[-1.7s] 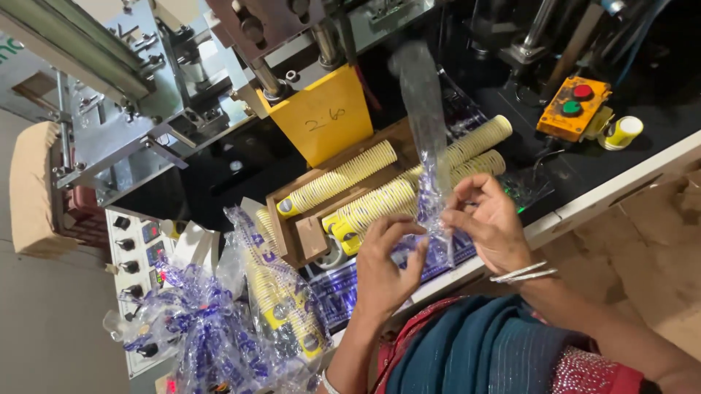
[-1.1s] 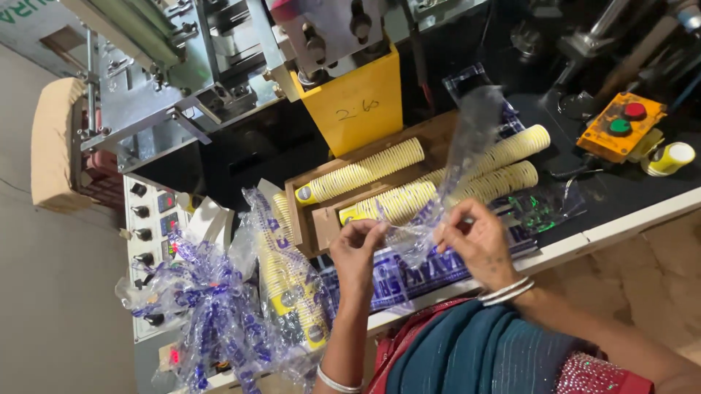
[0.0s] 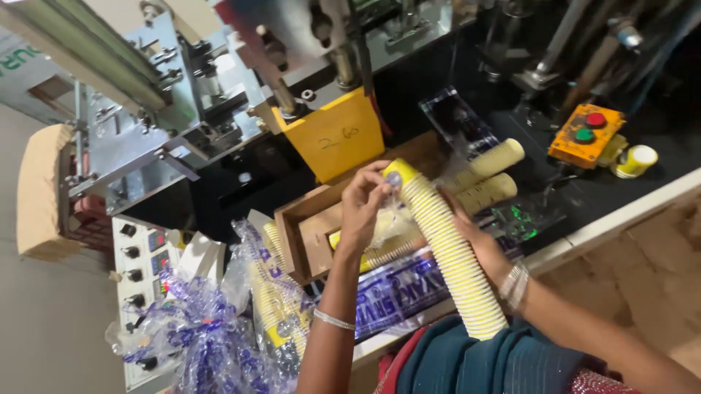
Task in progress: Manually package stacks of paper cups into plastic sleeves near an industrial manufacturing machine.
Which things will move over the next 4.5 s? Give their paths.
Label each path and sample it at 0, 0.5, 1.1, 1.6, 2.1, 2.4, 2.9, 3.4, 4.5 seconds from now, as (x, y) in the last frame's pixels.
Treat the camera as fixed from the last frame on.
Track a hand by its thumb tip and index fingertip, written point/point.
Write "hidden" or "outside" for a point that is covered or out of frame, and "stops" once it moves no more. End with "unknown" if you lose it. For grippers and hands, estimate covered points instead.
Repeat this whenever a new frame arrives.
clear plastic sleeve with purple print: (433, 181) (440, 157) (501, 86) (434, 99) (522, 197) (556, 179) (582, 263) (539, 243) (692, 10)
stack of yellow paper cups: (449, 246) (466, 261) (485, 275) (492, 266) (553, 232) (563, 171) (624, 298) (566, 251) outside
left hand: (382, 181)/(381, 183) (400, 168)/(395, 170) (430, 202)/(443, 193) (473, 232)/(481, 220) (531, 217)/(519, 216) (635, 293)/(697, 230) (543, 188)/(538, 155) (543, 188)/(549, 196) (572, 150)/(565, 169)
right hand: (449, 222)/(428, 197) (454, 212)/(422, 207) (461, 224)/(443, 205) (486, 219)/(478, 206) (588, 280)/(605, 273) (658, 228)/(675, 203) (640, 188)/(648, 189) (613, 248)/(616, 218) outside

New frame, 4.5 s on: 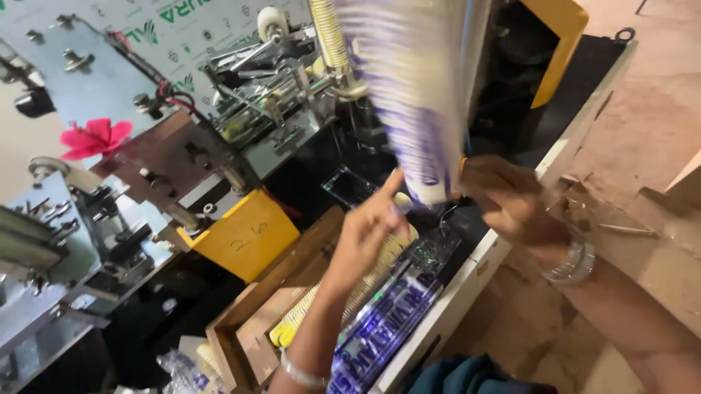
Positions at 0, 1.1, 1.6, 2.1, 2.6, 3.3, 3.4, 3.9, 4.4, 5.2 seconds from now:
clear plastic sleeve with purple print: (414, 109) (398, 262) (381, 322) (369, 373) (306, 369) hidden hidden hidden hidden hidden
stack of yellow paper cups: (407, 82) (400, 264) (386, 329) (371, 381) (307, 374) hidden hidden hidden hidden hidden
stack of yellow paper cups: (310, 313) (310, 313) (310, 313) (310, 313) (310, 313) (310, 313) (310, 313) (258, 292) (241, 309) (241, 309)
crumpled clear plastic sleeve: outside outside outside outside outside outside outside outside outside (215, 392)
left hand: (397, 211)/(403, 225) (384, 257)/(378, 252) (344, 284)/(341, 285) (336, 357)/(329, 335) outside outside outside outside outside outside
right hand: (480, 195)/(458, 175) (394, 269)/(392, 255) (381, 320)/(370, 276) (379, 325)/(375, 316) (361, 325)/(361, 326) (324, 293)/(314, 261) (306, 323)/(281, 291) (274, 294)/(267, 266) (199, 384)/(183, 373) (215, 361)/(196, 347)

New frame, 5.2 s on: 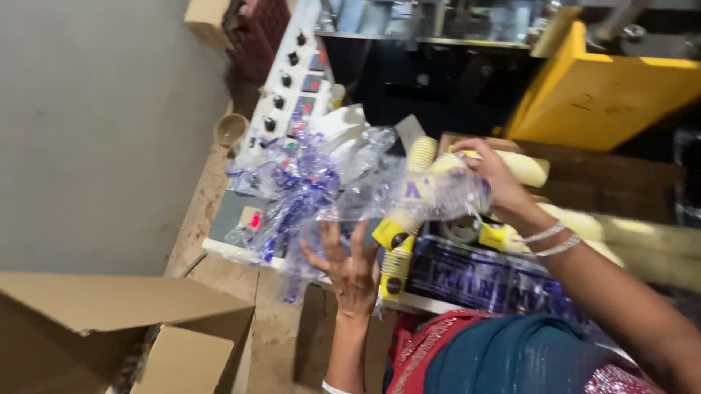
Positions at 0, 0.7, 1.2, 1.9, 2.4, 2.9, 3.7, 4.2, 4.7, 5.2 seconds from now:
stack of yellow paper cups: (506, 167) (506, 167) (539, 176) (530, 183) stops
short stack of yellow paper cups: (422, 199) (620, 187) hidden hidden hidden hidden hidden hidden hidden hidden
stack of yellow paper cups: (403, 235) (414, 182) (403, 220) stops
long stack of yellow paper cups: (592, 254) (592, 254) (592, 254) (592, 254) (616, 274) (597, 276) stops
small bunch of yellow paper cups: hidden hidden (606, 195) (694, 229) (691, 295) hidden hidden hidden hidden hidden
clear plastic sleeve with purple print: hidden hidden hidden hidden hidden hidden (406, 284) (518, 226) (640, 267) (629, 278)
crumpled clear plastic sleeve: (416, 192) (368, 200) (392, 185) stops
left hand: (376, 241)/(363, 220) (452, 205)/(453, 183) (558, 191)/(577, 178) (554, 216)/(601, 199) (521, 275)/(542, 255) (315, 219)/(290, 207) (351, 218)/(358, 187) (534, 248)/(478, 149) (527, 264)/(530, 256) (551, 270)/(555, 269)
right hand: (451, 179)/(449, 152) (625, 199)/(649, 194) (622, 215)/(638, 201) (695, 240)/(699, 239) outside/(691, 296) (623, 221)/(617, 206) (420, 215)/(419, 220) (556, 223)/(552, 224) outside outside

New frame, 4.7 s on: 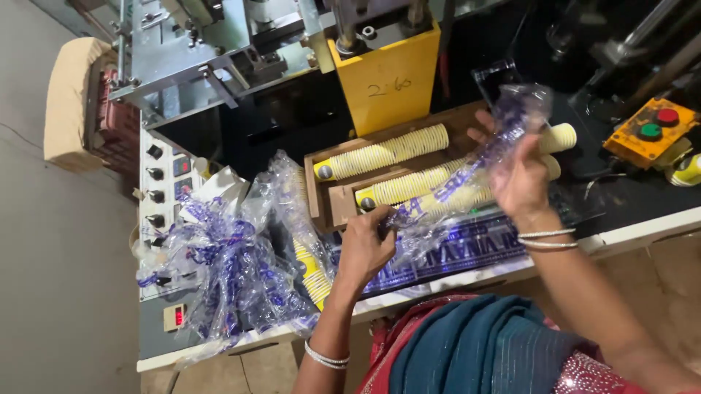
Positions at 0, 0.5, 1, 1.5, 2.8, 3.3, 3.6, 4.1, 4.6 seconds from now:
clear plastic sleeve with purple print: (460, 181) (475, 190) (494, 189) (458, 192) (437, 195) (430, 206) (434, 197) (285, 222) (273, 197)
left hand: (393, 222)/(394, 214) (419, 216)/(423, 212) (397, 219)/(403, 207) (362, 210)/(362, 202) (360, 212)/(359, 212) (360, 217)/(349, 206) (347, 223)/(340, 225) (283, 275)/(275, 267) (273, 290)/(251, 279)
right hand: (524, 124)/(509, 103) (517, 140)/(513, 138) (604, 145)/(606, 145) (569, 154)/(572, 164) (514, 172)/(517, 167) (509, 178)/(513, 169) (516, 157)/(517, 158) (443, 158)/(443, 156) (244, 260)/(223, 262)

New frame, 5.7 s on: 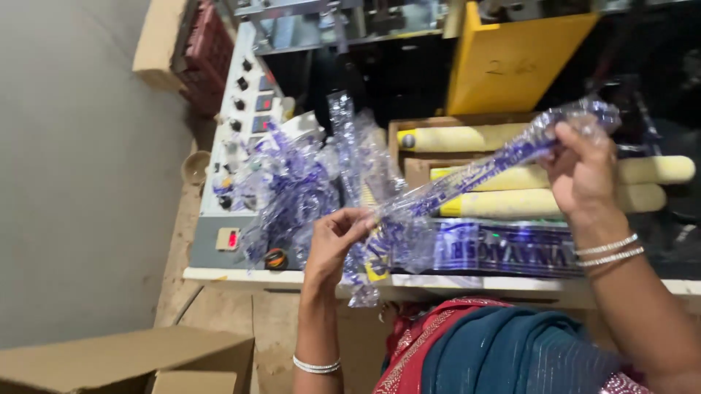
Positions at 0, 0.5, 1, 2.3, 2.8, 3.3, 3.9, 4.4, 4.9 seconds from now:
stack of yellow paper cups: (466, 138) (466, 138) (466, 138) (545, 231) (555, 240) (554, 249) (660, 181) outside outside
clear plastic sleeve with purple print: (482, 170) (556, 198) (569, 227) (554, 149) (571, 136) (551, 168) (628, 186) outside outside
left hand: (366, 221)/(365, 209) (436, 185)/(432, 190) (462, 187)/(455, 204) (481, 127)/(483, 125) (513, 111)/(512, 114) (549, 257)/(575, 251) (698, 261)/outside (665, 206)/(697, 148) (665, 224)/outside
right hand: (557, 126)/(565, 122) (680, 187)/(676, 200) (481, 237)/(483, 211) (560, 189)/(512, 179) (550, 194)/(510, 167) (553, 220)/(527, 224) (609, 265)/(677, 234) outside outside

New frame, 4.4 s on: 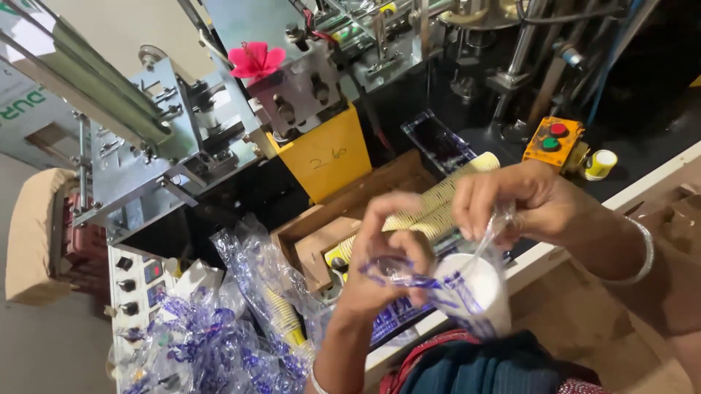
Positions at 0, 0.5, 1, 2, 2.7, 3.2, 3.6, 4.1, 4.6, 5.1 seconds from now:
stack of yellow paper cups: (473, 293) (492, 267) (498, 72) (468, 233) (416, 341) (258, 390) hidden hidden hidden hidden
long stack of yellow paper cups: (427, 228) (427, 228) (427, 228) (427, 228) (427, 228) (427, 228) (410, 235) (428, 218) (360, 195) (342, 213)
clear plastic sleeve with purple print: (466, 287) (489, 265) (504, 91) (468, 230) (414, 334) (255, 392) hidden hidden hidden hidden
left hand: (410, 272)/(410, 217) (439, 266)/(460, 239) (507, 232)/(505, 237) (464, 239)/(452, 232) (387, 322)/(377, 319) (354, 391)/(323, 356) outside/(306, 381) (353, 279)/(353, 245) (318, 226)/(305, 201) (375, 214)/(386, 188)
right hand: (495, 224)/(493, 226) (520, 236)/(511, 222) (598, 188)/(594, 179) (489, 241)/(483, 226) (417, 294)/(429, 288) (264, 296)/(252, 287) (416, 218)/(414, 204) (483, 183)/(491, 161) (422, 177)/(430, 157) (394, 210)/(383, 181)

